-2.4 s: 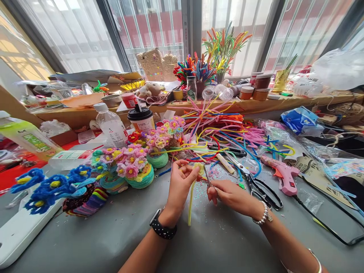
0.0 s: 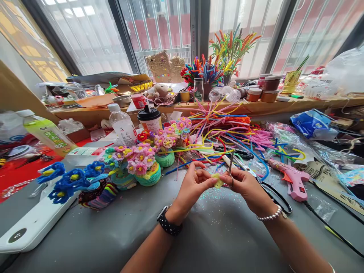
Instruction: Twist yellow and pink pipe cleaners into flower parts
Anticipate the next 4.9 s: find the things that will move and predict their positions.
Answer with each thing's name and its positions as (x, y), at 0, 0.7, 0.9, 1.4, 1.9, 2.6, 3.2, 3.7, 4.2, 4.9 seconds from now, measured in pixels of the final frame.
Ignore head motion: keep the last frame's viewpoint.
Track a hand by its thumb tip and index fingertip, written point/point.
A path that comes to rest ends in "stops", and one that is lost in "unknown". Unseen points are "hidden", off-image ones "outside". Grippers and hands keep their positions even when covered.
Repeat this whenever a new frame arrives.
yellow pipe cleaner with coiled flower head: (217, 180) (206, 174) (205, 174) (198, 170) (196, 170) (195, 167) (196, 168) (196, 166) (193, 165) (198, 167)
small metal scissors: (230, 167) (230, 168) (230, 167) (222, 174) (211, 184) (217, 177) (213, 182) (212, 181) (213, 180) (218, 182)
left hand: (217, 179)/(206, 169) (215, 174)/(215, 175) (214, 174)/(214, 175) (204, 168)/(202, 171) (204, 168)/(200, 172) (201, 166)/(200, 166) (203, 166)/(203, 168) (203, 166)/(199, 166) (199, 164)/(194, 165) (205, 168)/(203, 168)
right hand: (220, 176)/(221, 183) (219, 175)/(219, 181) (218, 174)/(220, 180) (221, 174)/(212, 185) (206, 195)/(211, 201) (210, 192)/(218, 192) (205, 195)/(218, 197) (206, 193)/(216, 201) (208, 188)/(221, 199) (214, 195)/(224, 189)

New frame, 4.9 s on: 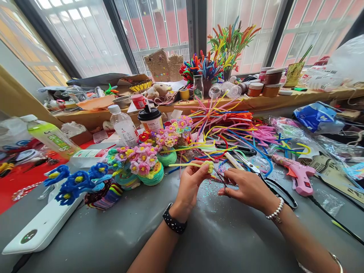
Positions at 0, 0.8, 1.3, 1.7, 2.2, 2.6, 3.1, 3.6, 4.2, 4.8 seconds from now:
left hand: (208, 166)/(206, 166) (207, 165)/(205, 165) (207, 165)/(205, 165) (208, 166)/(206, 166) (209, 166)/(206, 166) (206, 164)/(203, 164) (209, 166)/(206, 167) (208, 166)/(204, 167) (208, 165)/(198, 161) (206, 164)/(194, 160)
right hand: (218, 192)/(228, 186) (217, 193)/(231, 197) (218, 194)/(225, 199) (225, 195)/(226, 202) (226, 194)/(226, 202) (217, 189)/(230, 196) (216, 192)/(223, 194) (213, 184)/(225, 195) (216, 192)/(226, 197) (215, 189)/(232, 195)

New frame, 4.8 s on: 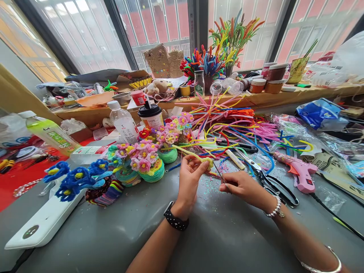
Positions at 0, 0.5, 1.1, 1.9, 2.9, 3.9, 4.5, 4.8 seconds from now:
yellow pipe cleaner with coiled flower head: (202, 159) (203, 158) (210, 164) (216, 164) (208, 160) (212, 159) (210, 159) (208, 158)
small metal scissors: (221, 176) (221, 176) (230, 161) (234, 163) (221, 180) (225, 178) (222, 177) (224, 175)
left hand: (207, 161)/(195, 157) (208, 162)/(193, 154) (215, 167)/(200, 157) (221, 173)/(209, 161) (213, 166)/(204, 160) (213, 164)/(202, 158) (211, 163)/(200, 159) (209, 163)/(198, 158)
right hand: (217, 186)/(233, 192) (216, 188)/(229, 192) (221, 172)/(226, 180) (222, 172)/(222, 175) (216, 195)/(222, 194) (219, 190)/(232, 190) (214, 190)/(229, 191) (217, 185)/(238, 189)

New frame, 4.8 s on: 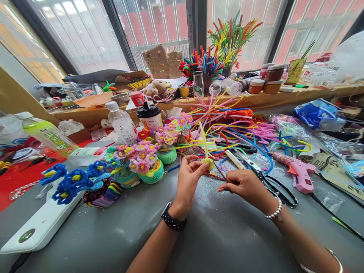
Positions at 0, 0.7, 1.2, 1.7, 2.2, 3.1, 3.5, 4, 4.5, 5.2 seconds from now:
yellow pipe cleaner with coiled flower head: (207, 159) (212, 159) (211, 157) (210, 157) (213, 157) (213, 156) (213, 156) (212, 155) (213, 156) (215, 160)
right hand: (216, 186)/(237, 189) (218, 190)/(234, 191) (218, 190)/(238, 193) (219, 184)/(237, 191) (218, 192)/(235, 194) (220, 193)/(240, 195) (220, 193)/(241, 195) (225, 188)/(240, 197) (221, 190)/(238, 198) (220, 189)/(236, 191)

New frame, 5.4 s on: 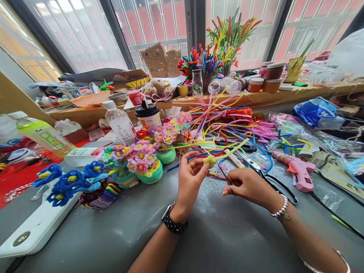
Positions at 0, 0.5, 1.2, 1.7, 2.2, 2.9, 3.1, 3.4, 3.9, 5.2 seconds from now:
yellow pipe cleaner with coiled flower head: (215, 159) (214, 159) (210, 160) (211, 161) (211, 161) (198, 167) (202, 171) (203, 173) (211, 178) (219, 177)
small metal scissors: (225, 175) (225, 176) (223, 178) (222, 177) (223, 176) (253, 154) (238, 165) (221, 170) (211, 164) (211, 164)
left hand: (209, 164)/(197, 155) (208, 163)/(197, 155) (205, 162)/(192, 155) (207, 162)/(194, 155) (205, 162)/(193, 154) (189, 157)/(179, 156) (200, 160)/(187, 155) (206, 162)/(192, 156) (215, 167)/(203, 162) (219, 171)/(216, 175)
right hand: (220, 189)/(236, 192) (219, 186)/(238, 193) (218, 195)/(233, 194) (218, 194)/(232, 195) (218, 186)/(235, 195) (238, 160)/(242, 171) (228, 170)/(235, 177) (224, 175)/(225, 181) (221, 173)/(218, 174) (222, 174)/(222, 176)

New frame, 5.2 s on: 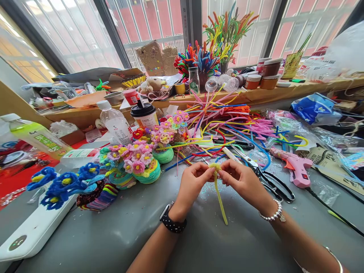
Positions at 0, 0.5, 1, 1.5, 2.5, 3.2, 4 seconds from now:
yellow pipe cleaner with coiled flower head: (216, 176) (215, 177) (217, 176) (214, 176) (212, 169) (208, 170) (204, 169)
left hand: (216, 169)/(214, 173) (216, 171)/(213, 176) (219, 173)/(217, 173) (219, 172)/(216, 173) (221, 172)/(218, 166) (218, 171)/(218, 170) (218, 172)/(216, 169)
right hand: (219, 172)/(219, 174) (219, 174)/(219, 171) (222, 171)/(218, 170) (221, 173)/(216, 166) (223, 168)/(223, 170) (220, 171)/(217, 169) (221, 171)/(216, 167)

